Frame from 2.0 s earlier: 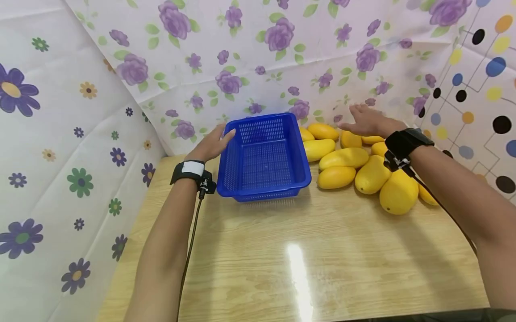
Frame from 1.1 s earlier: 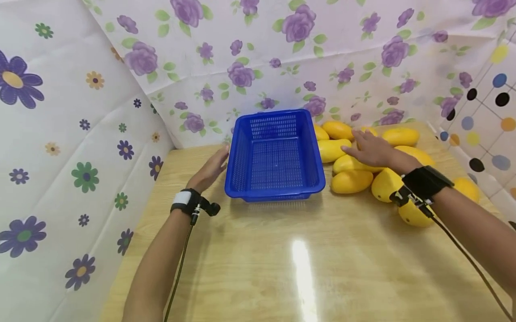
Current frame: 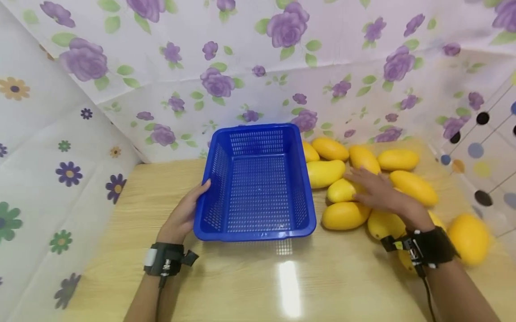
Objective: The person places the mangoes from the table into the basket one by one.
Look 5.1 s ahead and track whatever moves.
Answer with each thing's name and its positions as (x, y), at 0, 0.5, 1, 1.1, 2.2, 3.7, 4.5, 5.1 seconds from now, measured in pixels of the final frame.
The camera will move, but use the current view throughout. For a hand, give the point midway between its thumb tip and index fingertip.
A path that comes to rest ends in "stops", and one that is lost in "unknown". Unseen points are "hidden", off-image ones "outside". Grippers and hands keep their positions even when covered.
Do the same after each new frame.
long yellow mango: (347, 191) (353, 188) (352, 186) (352, 187) (354, 163) (248, 184) (234, 207) (242, 212)
right hand: (342, 184) (349, 186) (348, 185) (351, 186) (351, 164) (245, 185) (229, 206) (235, 210)

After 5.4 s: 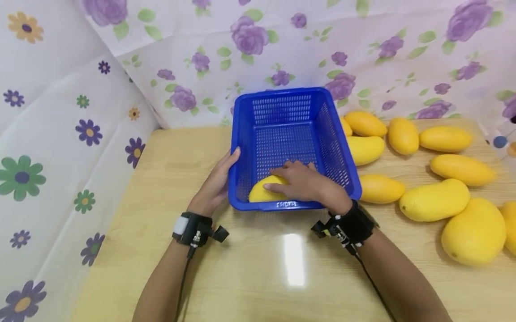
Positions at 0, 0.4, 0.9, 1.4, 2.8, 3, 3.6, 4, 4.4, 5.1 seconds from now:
long yellow mango: (268, 190) (270, 194) (281, 191) stops
curved yellow mango: (364, 149) (364, 149) (364, 149) (364, 149) (356, 151) (356, 151) (363, 152) (380, 146) (388, 136) (392, 106)
right hand: (263, 180) (265, 177) (283, 158) (353, 124) (344, 153) (344, 153) (355, 150) (372, 146) (383, 134) (388, 103)

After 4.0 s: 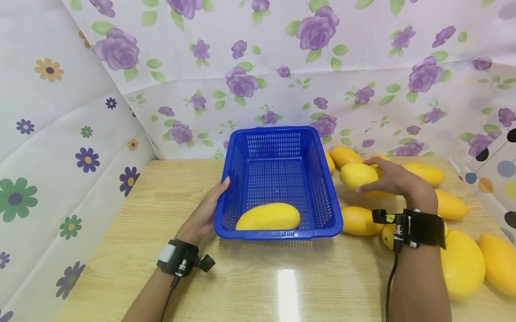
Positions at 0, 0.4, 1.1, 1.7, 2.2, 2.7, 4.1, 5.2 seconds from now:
curved yellow mango: (360, 177) (367, 168) (366, 141) (338, 136) (301, 136) (277, 143) (259, 157) (259, 157)
right hand: (353, 177) (360, 166) (361, 138) (330, 136) (293, 135) (272, 141) (255, 158) (255, 156)

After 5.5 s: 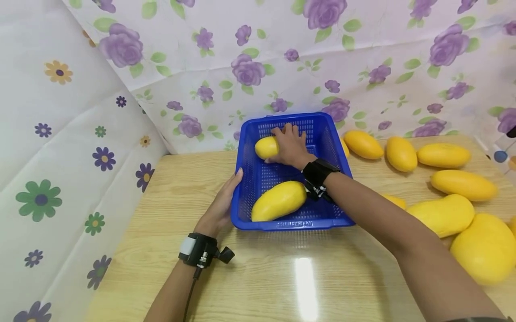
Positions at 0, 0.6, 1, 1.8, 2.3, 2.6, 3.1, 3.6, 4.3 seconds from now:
right hand: (266, 146) (286, 129) (312, 137) (329, 137) (336, 134) (345, 130) (352, 131) (355, 135) (350, 142)

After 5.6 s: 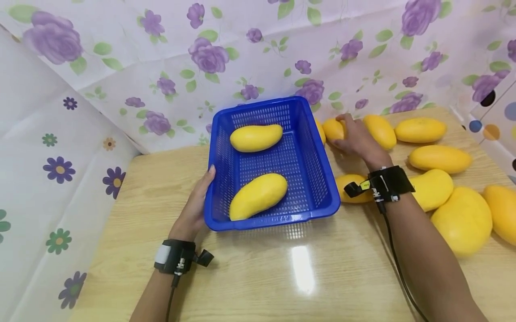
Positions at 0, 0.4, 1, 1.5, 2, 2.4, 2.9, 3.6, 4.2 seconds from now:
small orange-yellow mango: (335, 131) (335, 132) (334, 132) (337, 126) (339, 117) (332, 115) (320, 118) (309, 124) (290, 137)
right hand: (330, 129) (331, 130) (331, 130) (334, 123) (334, 111) (329, 111) (317, 112) (303, 117) (288, 125)

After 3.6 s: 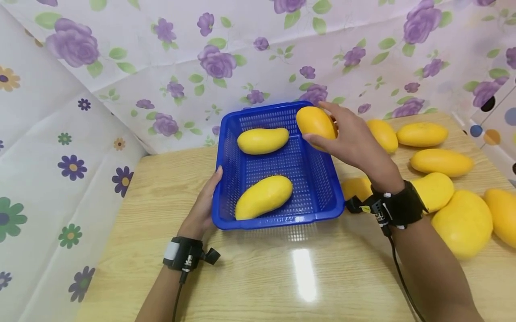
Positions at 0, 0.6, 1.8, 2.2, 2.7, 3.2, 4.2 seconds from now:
small orange-yellow mango: (316, 124) (302, 134) hidden hidden hidden hidden (306, 152)
right hand: (308, 120) (293, 127) (288, 139) (291, 139) (291, 137) (292, 142) (296, 139)

